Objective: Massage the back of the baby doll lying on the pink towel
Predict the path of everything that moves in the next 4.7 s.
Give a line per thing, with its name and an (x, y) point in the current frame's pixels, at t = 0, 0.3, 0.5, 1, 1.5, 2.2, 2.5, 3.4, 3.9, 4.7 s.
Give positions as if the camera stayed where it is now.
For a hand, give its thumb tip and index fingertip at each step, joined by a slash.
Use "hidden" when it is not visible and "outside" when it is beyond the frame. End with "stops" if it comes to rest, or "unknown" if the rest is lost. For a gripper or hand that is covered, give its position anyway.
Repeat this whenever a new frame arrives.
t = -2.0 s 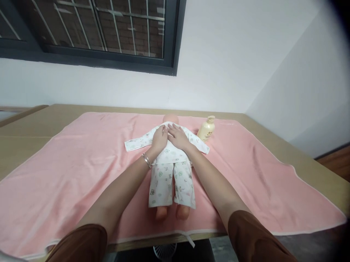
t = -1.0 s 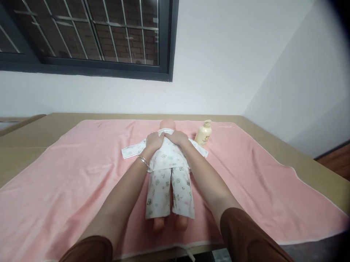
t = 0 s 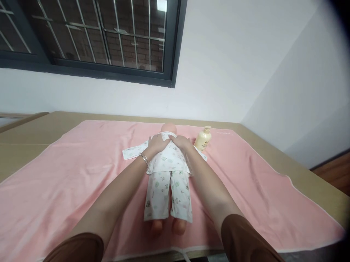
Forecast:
right hand: (170, 134)/(174, 140) (172, 139)/(173, 140) (172, 142)/(172, 142) (170, 136)/(174, 139) (169, 136)/(172, 138) (170, 138)/(172, 139) (172, 134)/(175, 139) (169, 136)/(173, 140) stops

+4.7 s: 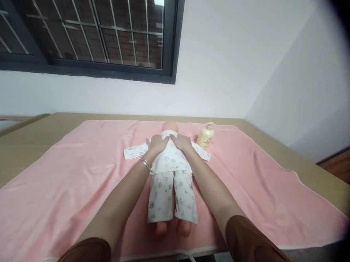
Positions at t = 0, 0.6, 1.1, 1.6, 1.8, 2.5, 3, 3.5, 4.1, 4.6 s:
left hand: (168, 136)/(164, 137) (172, 143)/(171, 137) (167, 136)/(167, 134) (171, 138)/(169, 137) (169, 136)/(162, 132) (168, 142)/(170, 143) (166, 137)/(163, 134) (171, 138)/(168, 137) (172, 139)/(166, 138) (171, 138)/(166, 135)
right hand: (171, 134)/(176, 137) (174, 144)/(172, 143) (173, 136)/(177, 135) (174, 137)/(175, 140) (174, 134)/(178, 135) (176, 147)/(172, 145) (174, 135)/(176, 135) (173, 136)/(174, 139) (172, 135)/(176, 139) (174, 135)/(175, 137)

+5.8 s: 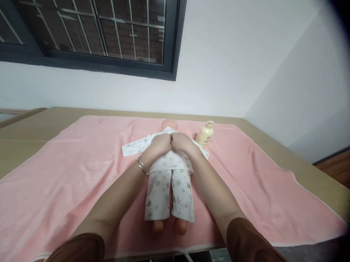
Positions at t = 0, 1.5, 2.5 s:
right hand: (172, 142)/(170, 142) (175, 145)/(171, 143) (170, 133)/(175, 135)

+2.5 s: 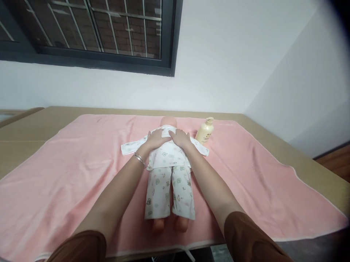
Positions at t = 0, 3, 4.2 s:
left hand: (170, 137)/(166, 131) (183, 121)/(189, 123) (184, 122)/(193, 128)
right hand: (170, 131)/(174, 132) (288, 107)/(281, 91) (209, 115)/(205, 120)

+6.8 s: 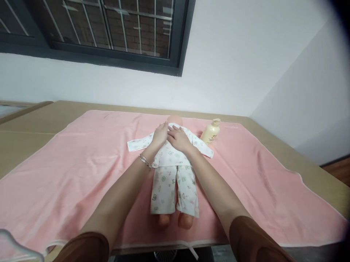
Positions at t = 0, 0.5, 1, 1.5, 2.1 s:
left hand: (167, 120)/(171, 124) (165, 125)/(170, 128) (169, 128)/(170, 126) (175, 132)/(173, 127) (173, 130)/(169, 128)
right hand: (166, 135)/(163, 131) (166, 136)/(162, 131) (167, 139)/(162, 129) (175, 130)/(176, 127) (174, 131)/(178, 131)

